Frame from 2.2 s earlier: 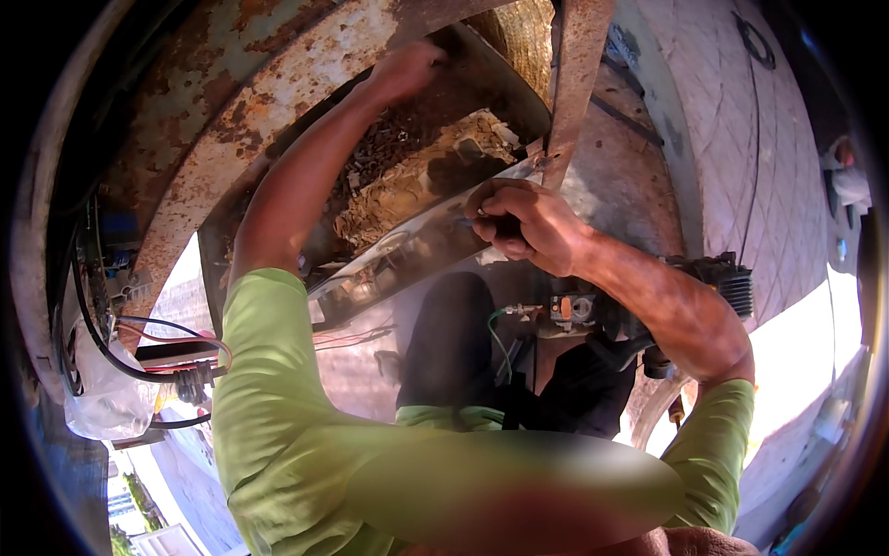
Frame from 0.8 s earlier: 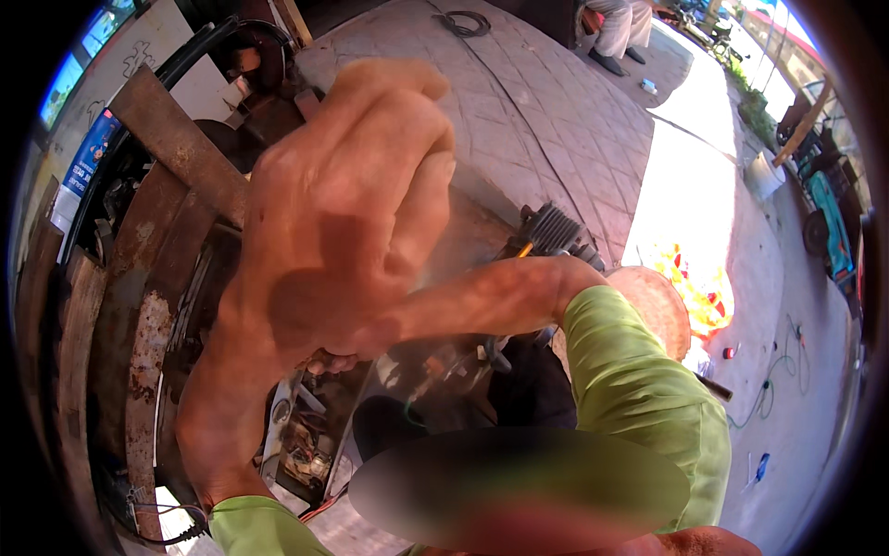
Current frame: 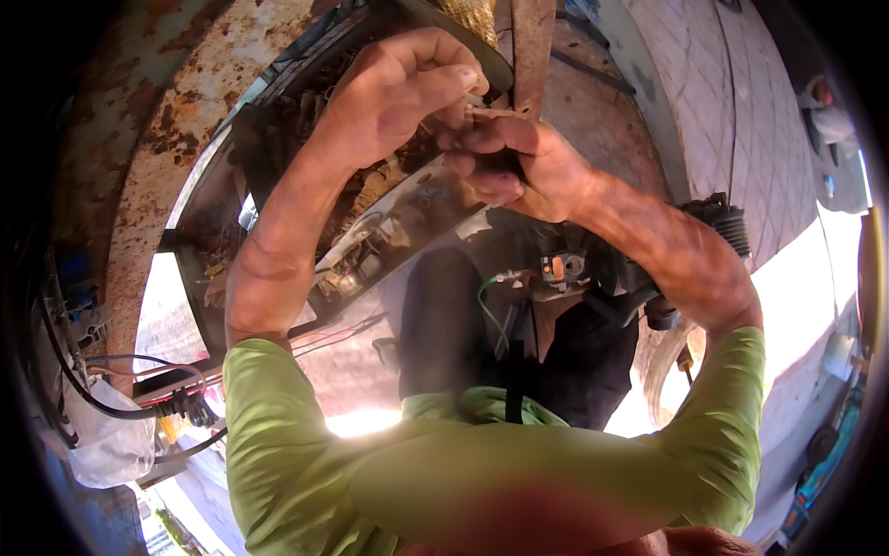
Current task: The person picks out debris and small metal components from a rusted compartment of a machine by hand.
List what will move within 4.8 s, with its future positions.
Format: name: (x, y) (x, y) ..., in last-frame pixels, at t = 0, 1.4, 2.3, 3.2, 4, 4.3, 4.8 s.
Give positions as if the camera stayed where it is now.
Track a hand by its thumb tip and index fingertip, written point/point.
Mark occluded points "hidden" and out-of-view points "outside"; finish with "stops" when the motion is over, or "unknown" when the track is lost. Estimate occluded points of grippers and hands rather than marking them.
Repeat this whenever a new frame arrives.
left hand: (463, 75)/(468, 79) (444, 67)/(440, 52) (353, 74)/(348, 68) (377, 36)/(373, 29) (361, 36)/(360, 30) (362, 40)/(372, 34) (376, 38)/(377, 37)
right hand: (476, 136)/(450, 146) (497, 93)/(428, 135) (477, 211)/(441, 196) (464, 209)/(439, 209) (460, 211)/(446, 222) (461, 212)/(450, 226) (453, 213)/(434, 212)

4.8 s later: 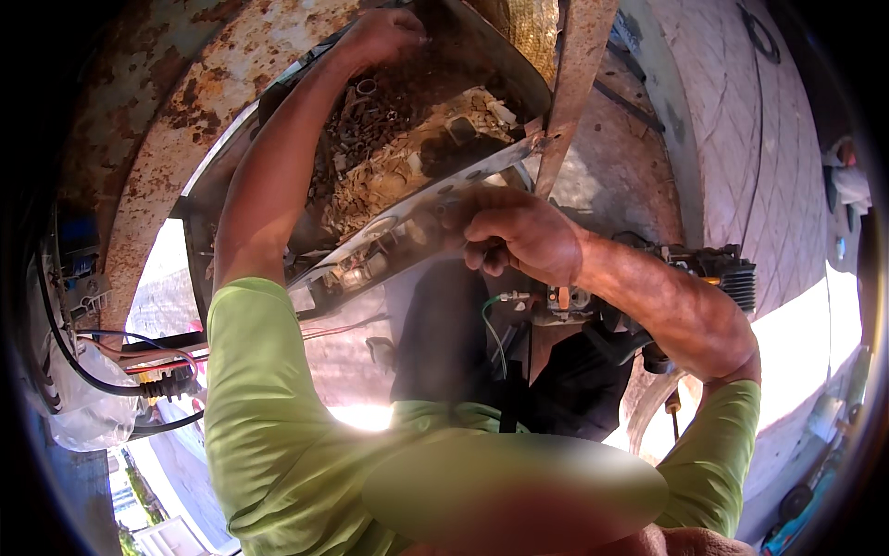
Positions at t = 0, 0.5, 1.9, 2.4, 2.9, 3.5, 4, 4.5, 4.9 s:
handful of small metal nuts and screws: hidden (482, 245) (489, 185) (488, 193) (482, 201) (478, 212) stops
left hand: (416, 40)/(417, 39) (445, 75)/(451, 72) (459, 103)/(468, 93) (398, 46)/(395, 44) (402, 60)/(400, 54) (403, 72)/(406, 63) (412, 68)/(418, 56) (410, 67)/(421, 56) (415, 62)/(416, 57)
right hand: (470, 230)/(450, 226) (484, 194)/(454, 207) (535, 102)/(451, 158) (504, 146)/(451, 170) (496, 192)/(454, 176) (493, 197)/(450, 188) (490, 201)/(450, 192) unknown

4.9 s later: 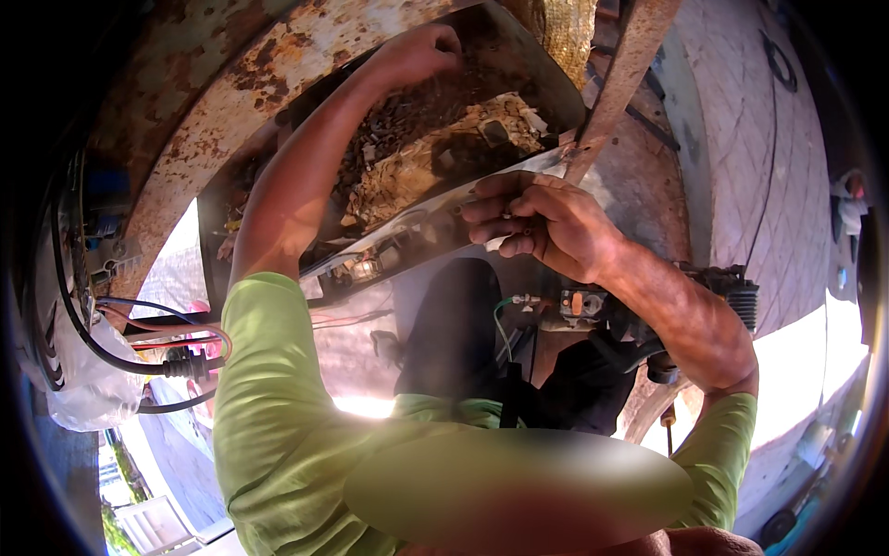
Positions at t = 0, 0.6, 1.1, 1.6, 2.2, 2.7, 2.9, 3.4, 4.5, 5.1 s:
handful of small metal nuts and screws: (507, 215) (508, 214) (509, 214) (508, 215) (517, 196) (515, 197) (517, 195) (515, 194) (515, 198) (519, 191)
left hand: (450, 60)/(451, 55) (479, 57)/(480, 53) (487, 67)/(492, 63) (474, 75)/(482, 68) (511, 160)/(522, 156) (511, 165)/(517, 160) (511, 157)/(523, 146) (457, 49)/(452, 45) (438, 65)/(446, 58) (465, 72)/(466, 63)
right hand: (521, 203)/(480, 192) (523, 200)/(482, 189) (523, 200)/(482, 188) (522, 199)/(483, 189) (560, 131)/(484, 169) (557, 124)/(477, 169) (561, 124)/(478, 169) (561, 126)/(481, 172) (555, 132)/(482, 172) unknown

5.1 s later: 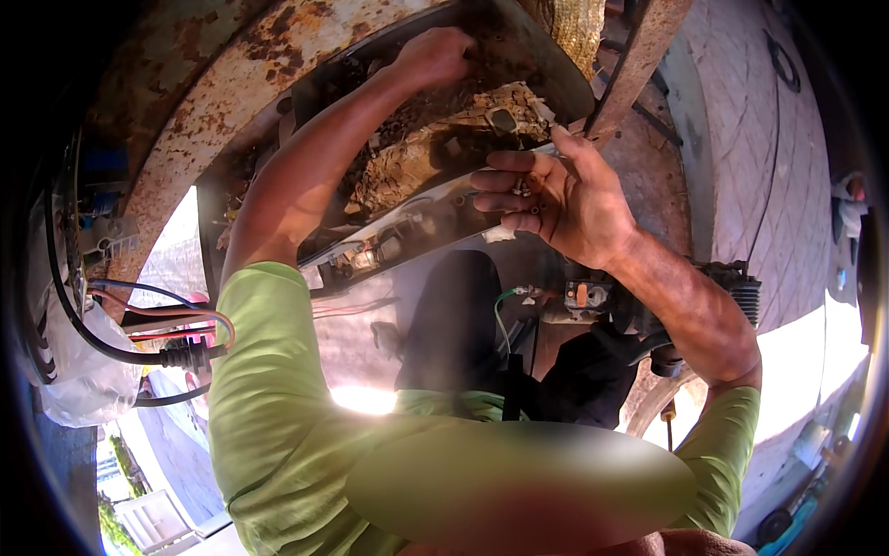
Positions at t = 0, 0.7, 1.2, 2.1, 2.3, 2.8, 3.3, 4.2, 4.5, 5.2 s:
left hand: (470, 62)/(471, 53) (518, 113)/(510, 108) (518, 145)/(521, 137) (531, 143)/(536, 133) (520, 85)/(519, 77) (462, 63)/(463, 53) (442, 70)/(448, 58) (467, 53)/(468, 48) (447, 79)/(451, 67) (463, 59)/(471, 55)

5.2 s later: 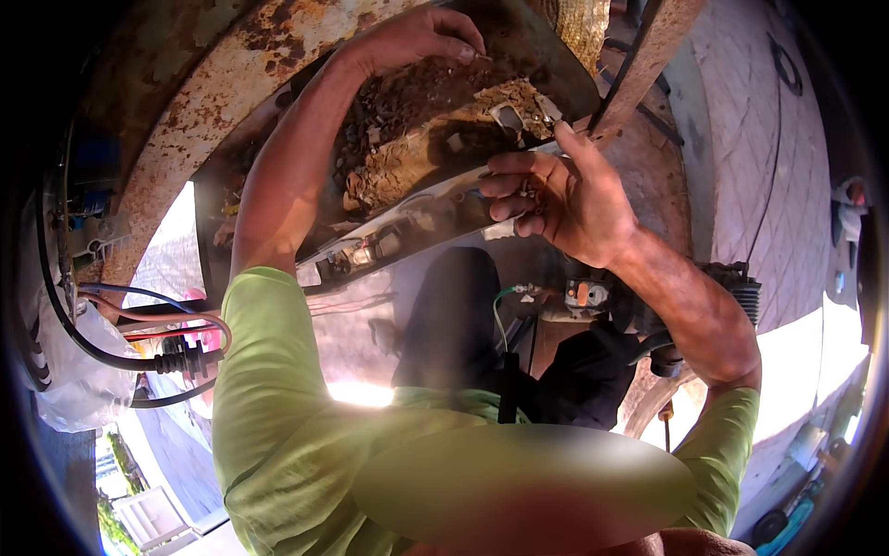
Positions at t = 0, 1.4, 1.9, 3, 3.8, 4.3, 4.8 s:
left hand: (466, 54)/(474, 51) (448, 56)/(453, 51) (444, 63)/(456, 56) (445, 85)/(448, 74) (477, 64)/(481, 49) (516, 146)/(532, 134) (502, 170)/(519, 157)

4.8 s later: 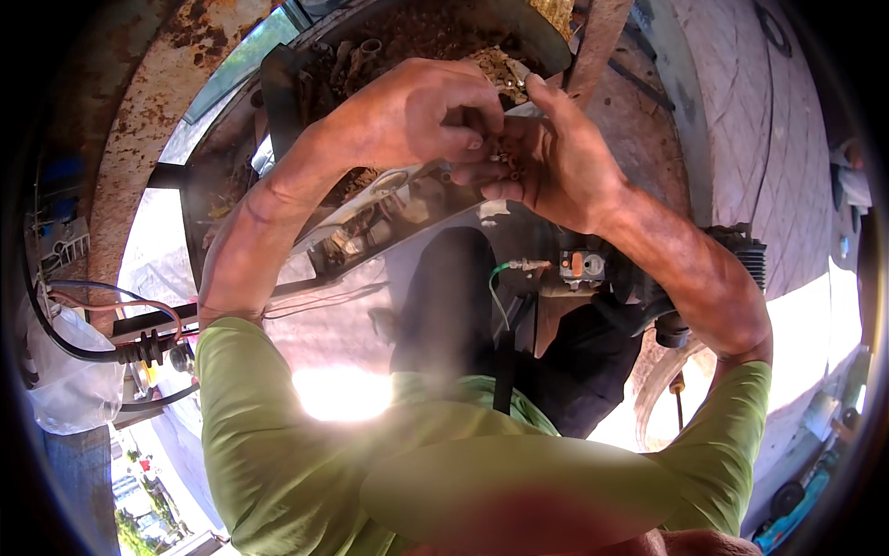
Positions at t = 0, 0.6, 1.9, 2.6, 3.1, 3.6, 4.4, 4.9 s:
left hand: (472, 138)/(488, 122) (405, 33)/(404, 28) (423, 58)/(427, 51) (413, 39)/(416, 33) (428, 28)/(437, 20) (407, 30)/(416, 23) (416, 24)/(431, 7) (403, 18)/(410, 10)

